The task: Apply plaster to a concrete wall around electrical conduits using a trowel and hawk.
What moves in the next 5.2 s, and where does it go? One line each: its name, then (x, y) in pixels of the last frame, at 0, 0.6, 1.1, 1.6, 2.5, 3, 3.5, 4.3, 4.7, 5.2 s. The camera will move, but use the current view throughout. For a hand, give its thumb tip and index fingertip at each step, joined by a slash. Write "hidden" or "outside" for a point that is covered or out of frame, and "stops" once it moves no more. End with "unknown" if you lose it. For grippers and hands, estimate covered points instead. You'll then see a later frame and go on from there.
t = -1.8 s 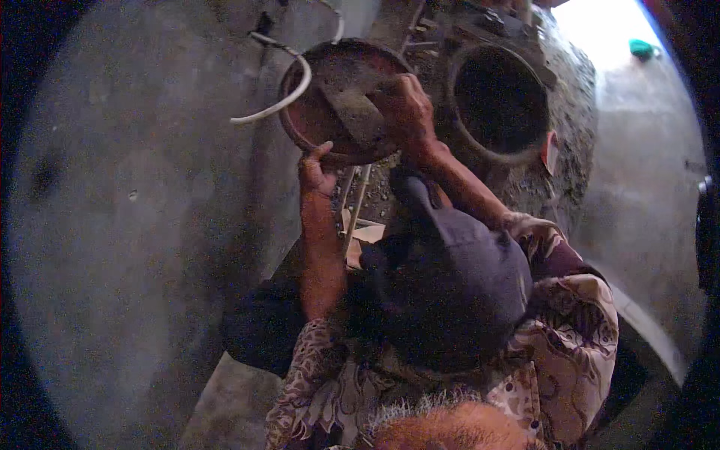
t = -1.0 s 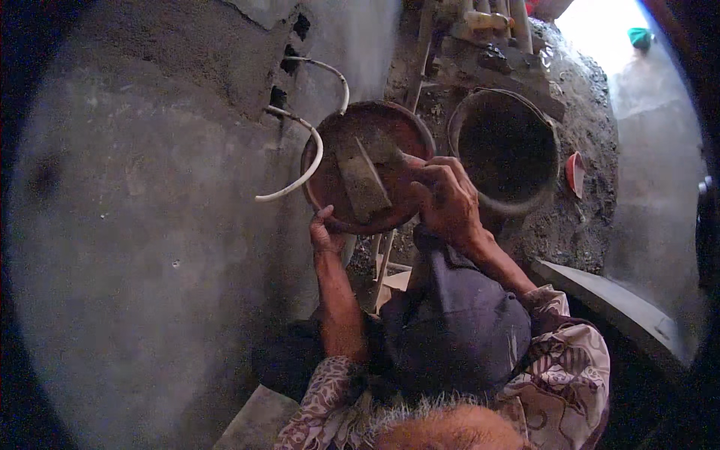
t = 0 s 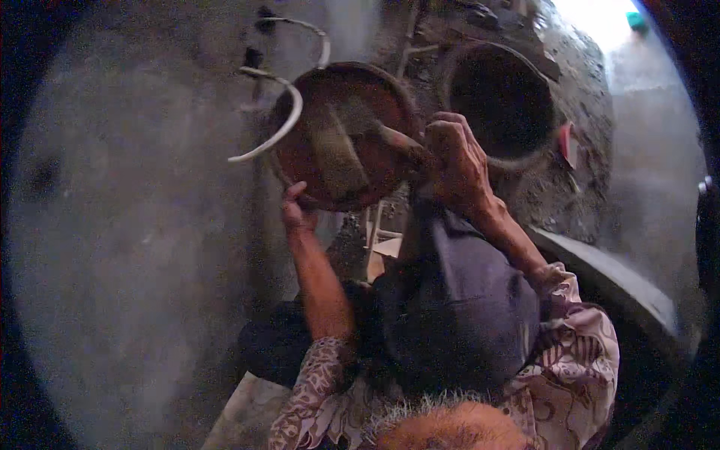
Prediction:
round reddish-brown basin: (344, 136) (334, 126) (353, 124) (355, 130) (346, 137) (357, 132) (354, 148) (334, 158) (329, 152) (351, 139)
trowel with reddish handle: (375, 127) (357, 103) (372, 102) (381, 115) (369, 123) (385, 120) (387, 137) (367, 145) (357, 139) (384, 127)
flat rectangular plastering board: (336, 152) (328, 135) (347, 132) (355, 142) (343, 151) (352, 148) (357, 166) (336, 175) (330, 169) (352, 160)
long wooden straightedge: (512, 40) (512, 40) (512, 40) (512, 40) (533, 94) (599, 72) (551, 31) (524, 13) (488, 1) (488, 1)
thin metal hand tool: hidden hidden hidden hidden hidden (510, 106) (510, 106) (510, 106) (510, 106) (494, 101)
left hand: (299, 189)/(297, 167) (307, 171)/(309, 165) (325, 167)/(325, 160) (331, 170)/(328, 160) (314, 184)/(314, 173) (307, 188)/(305, 176) (310, 204)/(313, 199) (308, 215)/(306, 202) (306, 205)/(304, 192) (307, 198)/(303, 187)
right hand: (419, 143)/(430, 126) (555, 194)/(563, 191) (566, 162)/(576, 156) (593, 74)/(588, 82) (535, 119)/(527, 118) (565, 93)/(569, 87) (557, 49)/(561, 44) (547, 64)/(551, 61) (510, 93)/(509, 86) (488, 121)/(483, 107)

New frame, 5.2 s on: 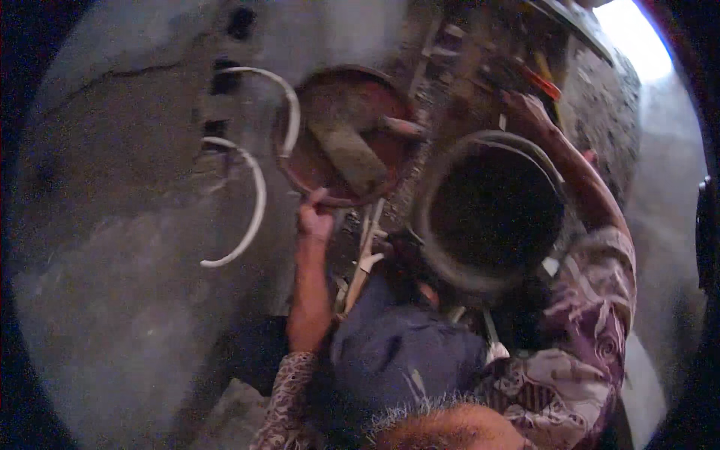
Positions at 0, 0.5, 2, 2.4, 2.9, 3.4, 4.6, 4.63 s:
round reddish-brown basin: (349, 135) (341, 134) (339, 121) (343, 122) (338, 130) (336, 130) (334, 151) (339, 152)
trowel with reddish handle: (382, 121) (375, 120) (372, 104) (377, 103) (371, 106) (370, 108) (371, 133) (376, 135)
flat rectangular plastering board: (351, 156) (345, 153) (350, 137) (356, 138) (349, 141) (348, 142) (350, 164) (353, 165)
left hand: (307, 196)/(304, 185) (311, 189)/(306, 172) (321, 173)/(314, 160) (318, 175)/(312, 161) (319, 182)/(313, 167) (319, 182)/(313, 164) (322, 199)/(316, 189) (324, 198)/(318, 188)
right hand: (493, 113)/(488, 98) (486, 104)/(485, 95) (279, 13)/(269, 6) (292, 27)/(283, 18) (257, 76)/(252, 69) (235, 71)/(231, 67) (237, 119)/(223, 112) (242, 116)/(228, 110)

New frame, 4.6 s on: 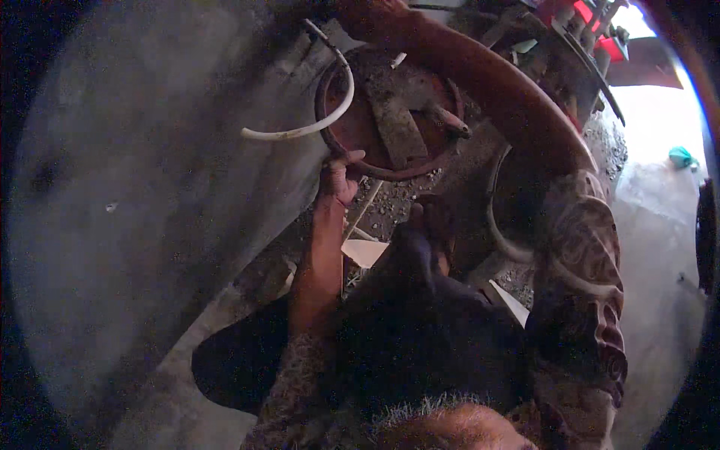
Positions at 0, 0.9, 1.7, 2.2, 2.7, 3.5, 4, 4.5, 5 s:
round reddish-brown basin: (389, 111) (371, 127) (382, 123) (383, 119) (379, 117) (372, 118) (377, 115) (396, 112) (379, 116)
trowel with reddish handle: (432, 109) (409, 126) (420, 121) (422, 117) (421, 114) (411, 114) (420, 113) (438, 111) (421, 114)
flat rectangular plastering board: (398, 128) (377, 137) (386, 139) (389, 136) (387, 134) (379, 136) (384, 133) (403, 130) (388, 133)
thin metal hand tool: hidden (309, 38) hidden hidden hidden (332, 19) (343, 18) hidden hidden
left hand: (357, 151)/(349, 140) (344, 165)/(341, 146) (348, 164)/(346, 146) (348, 161)/(344, 144) (349, 158)/(345, 144) (339, 159)/(338, 144) (345, 156)/(340, 146) stops
right hand: (350, 20)/(335, 9) (326, 45)/(328, 32) (353, 15)/(354, 9) (356, 20)/(359, 14) (342, 7)/outside (348, 12)/(345, 4) (355, 20)/(358, 11) (360, 18)/(357, 9) (354, 20)/(350, 12)

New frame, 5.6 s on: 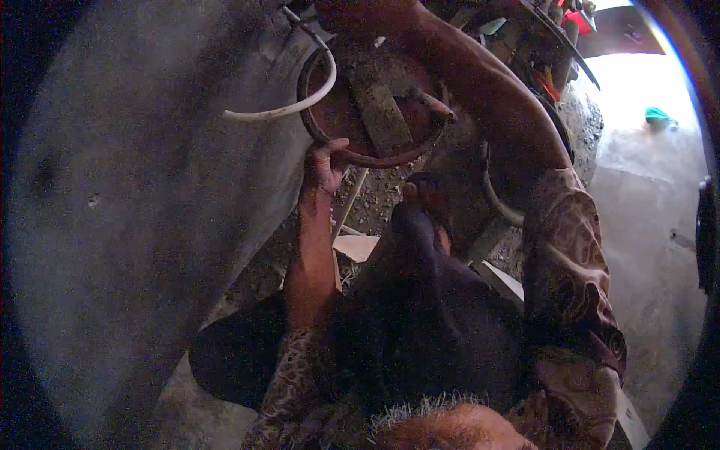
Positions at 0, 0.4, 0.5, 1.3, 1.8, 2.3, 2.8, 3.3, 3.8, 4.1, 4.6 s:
round reddish-brown basin: (372, 100) (395, 96) (386, 99) (388, 100) (399, 99) (399, 103) (447, 129) (398, 101) (397, 95) (398, 101) (416, 91)
trowel with reddish handle: (413, 93) (438, 94) (429, 96) (430, 94) (434, 97) (437, 110) (480, 150) (431, 104) (427, 90) (431, 98) (449, 90)
flat rectangular plastering board: (379, 108) (403, 113) (394, 117) (392, 114) (395, 111) (394, 114) (439, 144) (392, 109) (399, 103) (401, 106) (418, 97)
black mortar bucket: (520, 166) (520, 166) (520, 166) (520, 166) (521, 163) (576, 101) hidden hidden hidden hidden hidden
thin metal hand tool: hidden outside (330, 9) (481, 160) (530, 251) (558, 181) (573, 120) (568, 166) (502, 145) hidden hidden
left hand: (351, 138)/(346, 131) (361, 138)/(355, 125) (355, 141)/(349, 128) (354, 137)/(356, 127) (352, 132)/(349, 117) (357, 136)/(357, 121) (388, 141)/(391, 126) (345, 130)/(343, 119) (370, 116)/(366, 108) (378, 125)/(375, 114) (389, 120)/(385, 109)
right hand: (336, 11)/(332, 5) outside (338, 7)/(349, 6) (529, 79)/(537, 78) (547, 203)/(541, 203) (592, 149)/(593, 141) (587, 100)/(588, 104) (596, 125)/(593, 124) (504, 132)/(511, 126) (469, 133)/(477, 125) (480, 135)/(489, 125)

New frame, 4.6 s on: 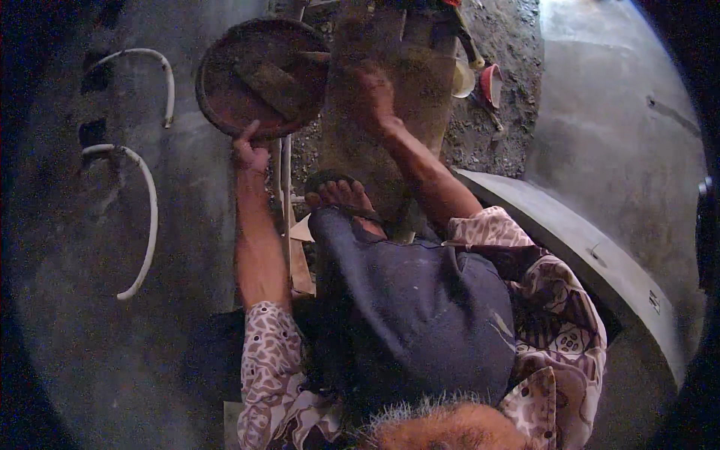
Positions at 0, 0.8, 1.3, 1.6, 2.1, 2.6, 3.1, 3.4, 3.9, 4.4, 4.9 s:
round reddish-brown basin: (263, 79) (258, 86) (257, 95) (263, 93) (257, 100) (256, 92) (283, 82) (344, 100) (364, 108) (365, 109) (364, 103)
trowel with reddish handle: (297, 55) (300, 68) (298, 77) (298, 76) (290, 84) (289, 65) (336, 70) (397, 115) (406, 124) (406, 117) (411, 120)
flat rectangular plastering board: (269, 83) (268, 93) (268, 107) (273, 100) (266, 109) (261, 100) (282, 89) (350, 120) (360, 127) (363, 116) (369, 108)
thin metal hand tool: hidden hidden hidden hidden hidden (437, 166) (469, 111) (459, 115) (441, 123) (422, 132) (413, 86)
dark wooden float block: (410, 202) (410, 202) (410, 202) (410, 202) (410, 202) (428, 200) (458, 143) (440, 79) (452, 56) stops
left hand: (252, 128)/(245, 116) (245, 131)/(239, 120) (244, 142)/(239, 132) (253, 136)/(246, 122) (242, 143)/(234, 129) (221, 142)/(219, 126) (234, 127)/(228, 111) (289, 136)/(289, 119) (314, 136)/(310, 131) (325, 138)/(322, 122) (317, 128)/(313, 105)
right hand: (350, 87)/(354, 71) (371, 61)/(376, 62) (389, 23)/(386, 15) (331, 14)/(326, 10) (370, 34)/(367, 28) (422, 179)/(449, 184) (452, 122)/(469, 115) (426, 53)/(432, 45) (432, 103)/(445, 90) (429, 129)/(437, 121) (432, 62)/(433, 52)

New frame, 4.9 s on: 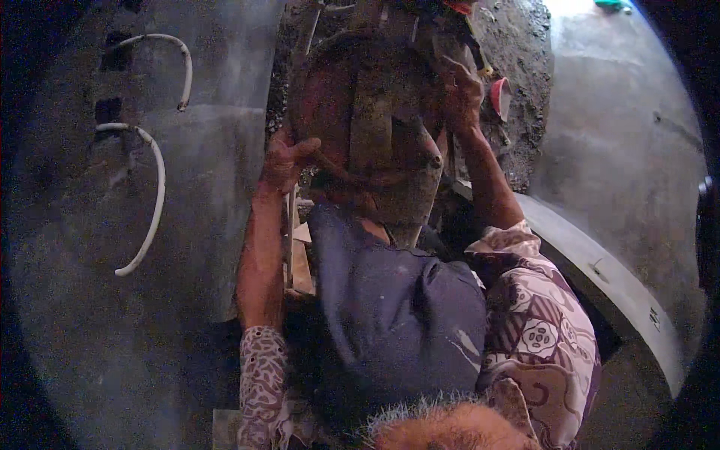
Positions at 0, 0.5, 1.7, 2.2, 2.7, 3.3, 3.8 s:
round reddish-brown basin: (368, 109) (373, 101) (360, 102) (367, 99) (351, 104) (365, 113) (395, 98)
trowel with reddish handle: (417, 128) (420, 124) (407, 120) (411, 117) (393, 124) (404, 127) (431, 128)
flat rectangular plastering board: (372, 117) (377, 114) (357, 115) (362, 109) (345, 119) (358, 127) (387, 115)
thin metal hand tool: (420, 92) (408, 45) hidden hidden hidden hidden hidden
dark wooden float block: (457, 58) (457, 58) (457, 58) (457, 58) (457, 58) (463, 44) hidden
left hand: (318, 139)/(315, 113) (324, 136)/(319, 96) (309, 117)/(310, 102) (299, 124)/(297, 111) (282, 129)/(281, 110) (299, 132)/(293, 106) (340, 123)/(306, 98)
right hand: (440, 68)/(441, 56) (404, 56)/(403, 44) (430, 94)/(426, 74) (440, 110)/(450, 105) (428, 111)/(446, 108) (466, 51)/(475, 29) (446, 108)/(451, 95)

